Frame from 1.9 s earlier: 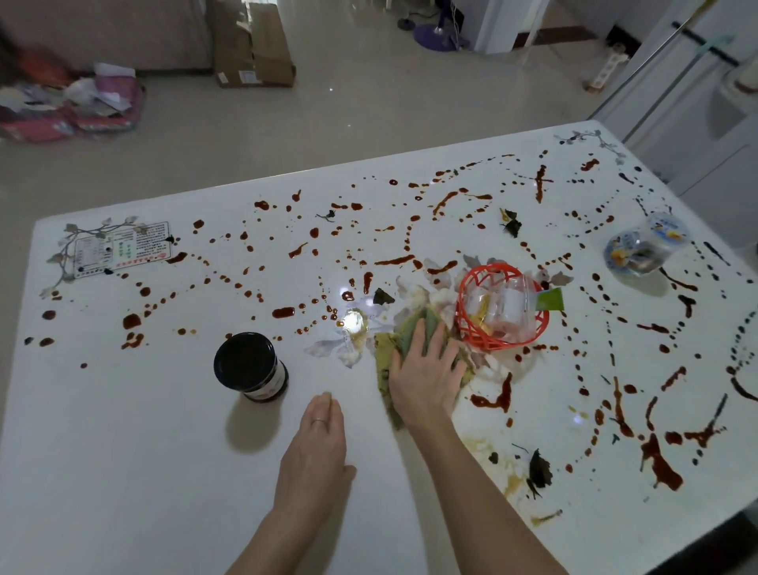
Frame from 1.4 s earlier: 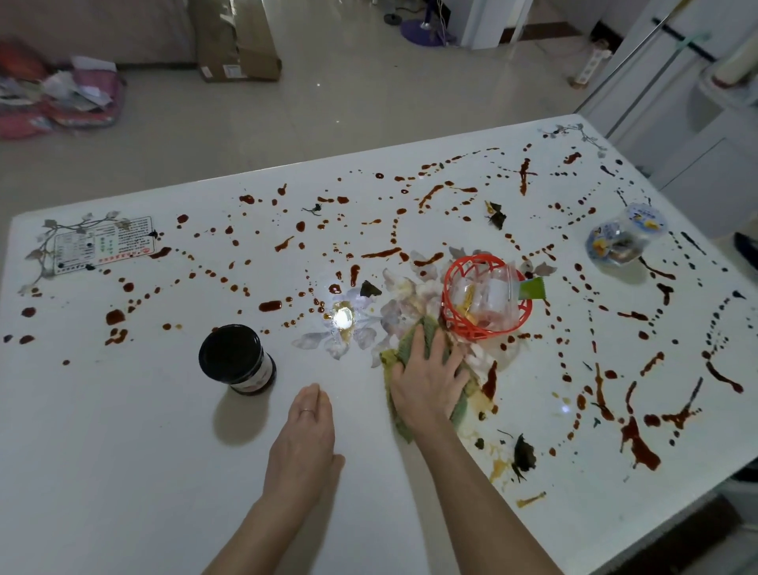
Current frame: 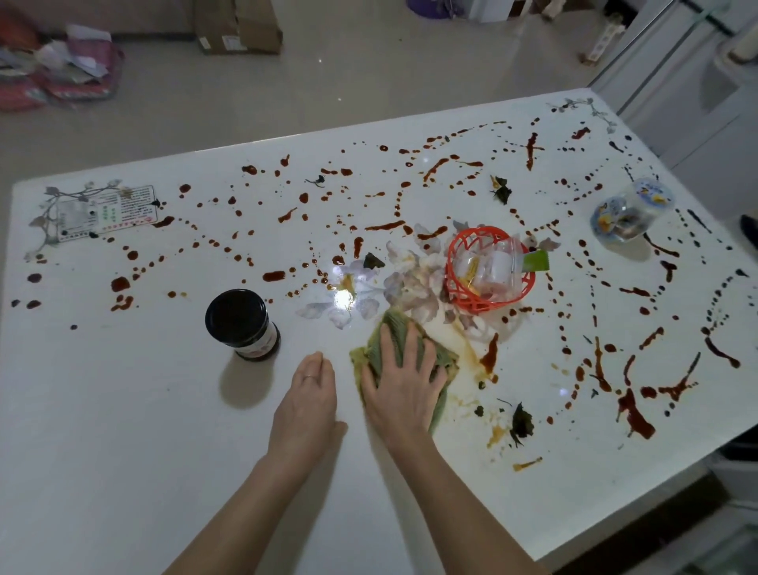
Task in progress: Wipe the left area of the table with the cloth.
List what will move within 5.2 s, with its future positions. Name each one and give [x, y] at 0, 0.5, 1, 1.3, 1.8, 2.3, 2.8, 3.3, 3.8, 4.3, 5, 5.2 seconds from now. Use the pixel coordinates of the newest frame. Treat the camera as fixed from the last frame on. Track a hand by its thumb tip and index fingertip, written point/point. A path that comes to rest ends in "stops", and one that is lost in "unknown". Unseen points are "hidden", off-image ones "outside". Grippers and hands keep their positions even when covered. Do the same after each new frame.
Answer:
green and yellow cleaning cloth: [403, 368] [442, 366] [441, 380] [418, 423] [426, 466] [438, 501] [543, 441] [553, 425] [505, 407] [449, 405] [436, 364] [480, 367]
left hand: [344, 411]/[324, 349] [345, 413]/[324, 353] [344, 414]/[323, 351] [344, 415]/[323, 352] [340, 425]/[327, 375] [367, 462]/[358, 412] [381, 463]/[366, 426] [397, 458]/[364, 406] [396, 458]/[364, 402] [393, 460]/[363, 407] [385, 462]/[362, 406] [384, 463]/[363, 405]
right hand: [365, 364]/[387, 340] [424, 338]/[446, 309] [420, 367]/[427, 332] [384, 429]/[396, 385] [393, 479]/[396, 428] [399, 513]/[400, 462] [511, 448]/[510, 404] [529, 434]/[514, 393] [486, 415]/[463, 383] [424, 415]/[403, 387] [412, 366]/[398, 333] [461, 367]/[455, 331]

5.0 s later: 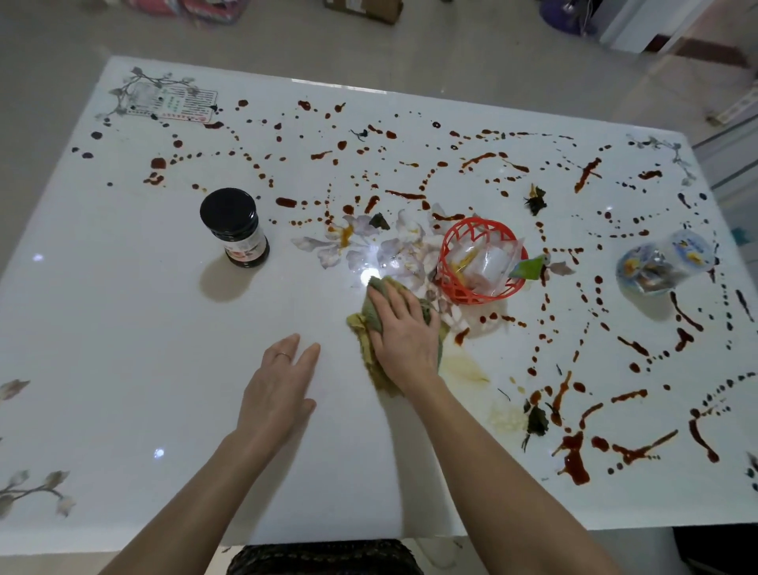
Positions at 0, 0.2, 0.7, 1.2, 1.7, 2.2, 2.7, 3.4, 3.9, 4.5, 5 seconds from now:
green and yellow cleaning cloth: [397, 332] [438, 351] [446, 348] [417, 311] [421, 346] [414, 324] [412, 378] [443, 416] [470, 459] [488, 473] [530, 455]
left hand: [313, 394]/[312, 337] [311, 394]/[312, 337] [321, 391]/[314, 338] [330, 394]/[317, 344] [330, 395]/[318, 348] [329, 397]/[317, 348] [328, 398]/[316, 338] [342, 399]/[317, 338] [386, 426]/[376, 364] [404, 440]/[400, 378] [444, 442]/[434, 389]
right hand: [373, 324]/[374, 291] [419, 344]/[429, 311] [427, 338]/[431, 308] [388, 298]/[406, 260] [398, 344]/[398, 309] [390, 312]/[397, 276] [375, 379]/[385, 344] [425, 430]/[423, 381] [446, 484]/[441, 430] [457, 495]/[460, 438] [508, 461]/[499, 416]

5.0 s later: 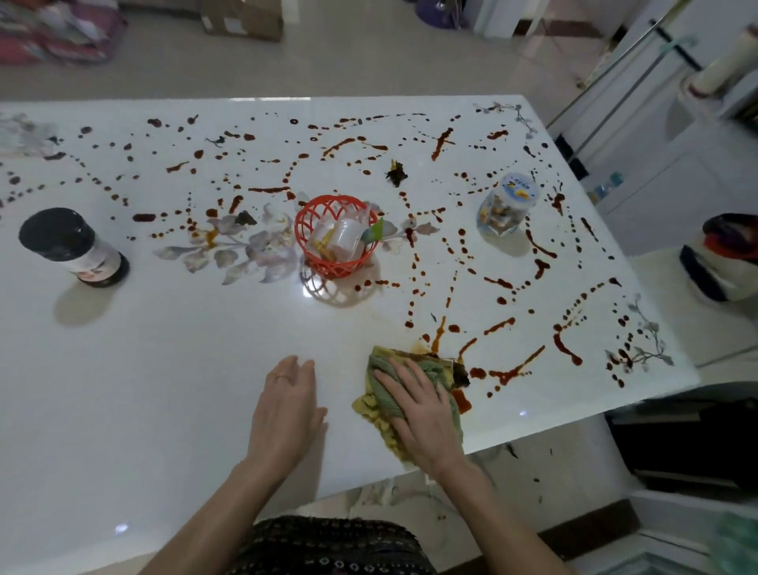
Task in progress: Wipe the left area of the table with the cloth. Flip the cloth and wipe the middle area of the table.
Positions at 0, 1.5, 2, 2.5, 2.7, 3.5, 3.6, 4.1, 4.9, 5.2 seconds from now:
green and yellow cleaning cloth: [409, 397] [405, 323] [359, 343] [379, 364] [375, 406] [362, 322] [363, 318] [395, 323] [392, 325] [393, 312]
left hand: [324, 405]/[308, 359] [378, 307]/[382, 295] [278, 345]/[270, 330] [269, 360]/[268, 346] [278, 364]/[276, 350] [300, 348]/[300, 327] [302, 342]/[301, 319] [310, 330]/[311, 313] [320, 339]/[321, 323] [320, 350]/[321, 333]
right hand: [389, 408]/[378, 370] [426, 331]/[400, 314] [353, 348]/[336, 312] [347, 389]/[344, 351] [337, 449]/[329, 399] [327, 327]/[324, 291] [327, 321]/[327, 285] [361, 334]/[371, 300] [361, 323]/[388, 296] [356, 312]/[374, 277]

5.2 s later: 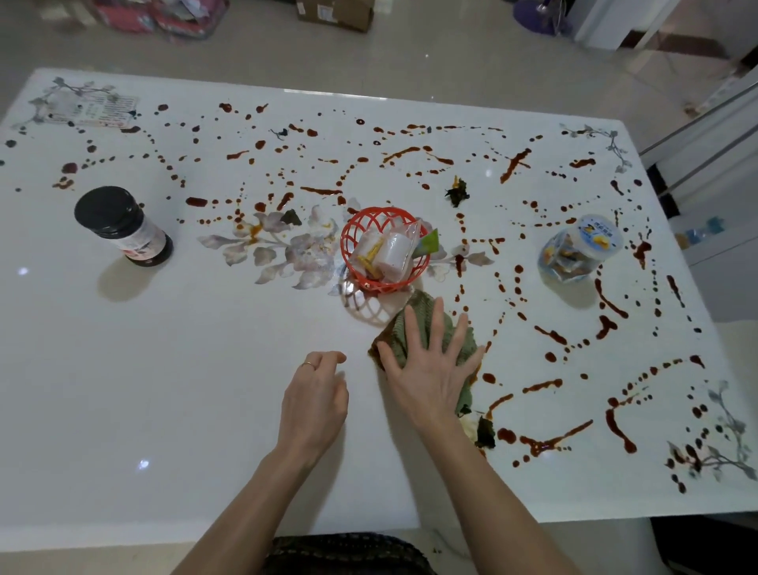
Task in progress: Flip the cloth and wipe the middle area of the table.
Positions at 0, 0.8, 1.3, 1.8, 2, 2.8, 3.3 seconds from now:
green and yellow cleaning cloth: [424, 347] [398, 404] [421, 422] [477, 429] [477, 442] [543, 435] [557, 426]
left hand: [337, 375]/[342, 355] [334, 388]/[337, 372] [349, 419]/[353, 390] [346, 430]/[351, 383] [352, 430]/[350, 384] [359, 428]/[353, 384] [403, 407]/[397, 366]
right hand: [384, 341]/[410, 303] [358, 412]/[373, 365] [382, 430]/[393, 383] [436, 442]/[438, 396] [433, 442]/[444, 396] [508, 438]/[506, 398] [521, 431]/[520, 386]

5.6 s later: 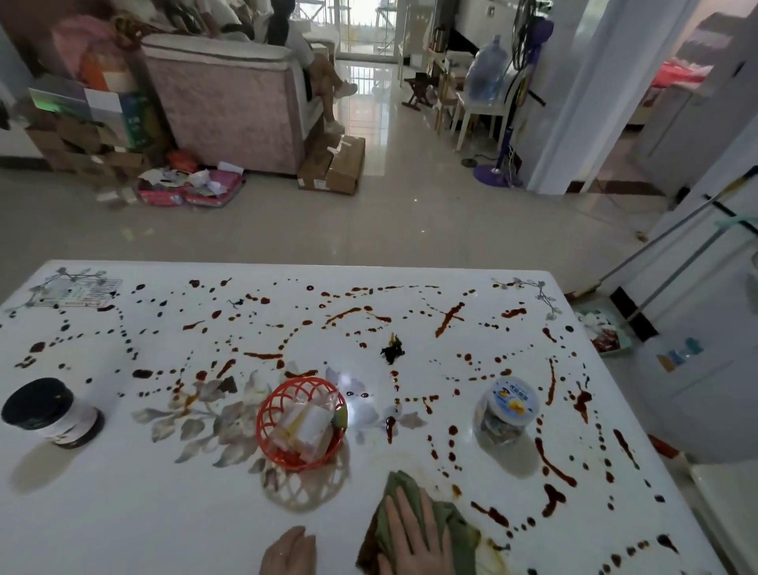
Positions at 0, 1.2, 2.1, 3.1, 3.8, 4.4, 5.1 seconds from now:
green and yellow cleaning cloth: [418, 530] [407, 472] [427, 478] [442, 469] [444, 472] [455, 489] outside
left hand: [316, 513]/[299, 508] [334, 554]/[343, 510] [324, 549]/[339, 512] [327, 550]/[340, 511] [330, 555]/[340, 508] [336, 541]/[343, 513] [340, 539]/[345, 509]
right hand: [372, 565]/[384, 497] [370, 473]/[376, 437] [389, 461]/[420, 425] [407, 446]/[446, 422] [407, 450]/[432, 418] [431, 467]/[447, 433] outside/[443, 526]

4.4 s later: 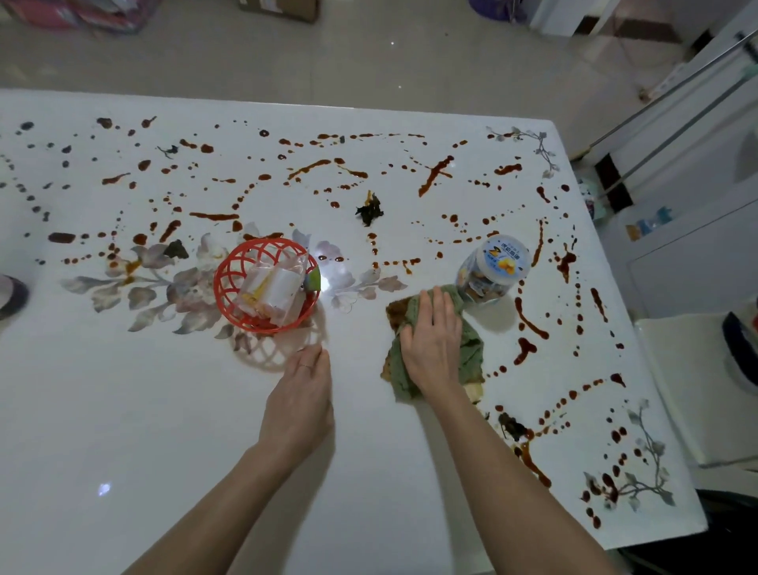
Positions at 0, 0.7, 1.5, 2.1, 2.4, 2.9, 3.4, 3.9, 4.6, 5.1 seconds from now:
green and yellow cleaning cloth: [432, 343] [434, 429] [443, 389] [436, 449] [457, 415] [471, 449] [465, 444] [416, 437] [418, 449] [326, 448]
left hand: [315, 392]/[321, 368] [319, 390]/[322, 364] [317, 392]/[322, 377] [316, 394]/[324, 383] [327, 430]/[337, 424] [346, 462]/[351, 422] [341, 462]/[350, 421] [321, 499]/[315, 510] [298, 493]/[301, 492] [207, 492]/[213, 488]
right hand: [409, 324]/[427, 293] [405, 415]/[420, 374] [405, 373]/[428, 338] [407, 450]/[409, 401] [421, 410]/[445, 364] [429, 456]/[439, 405] [437, 447]/[431, 405] [385, 463]/[376, 430] [388, 468]/[380, 431] [295, 462]/[282, 434]

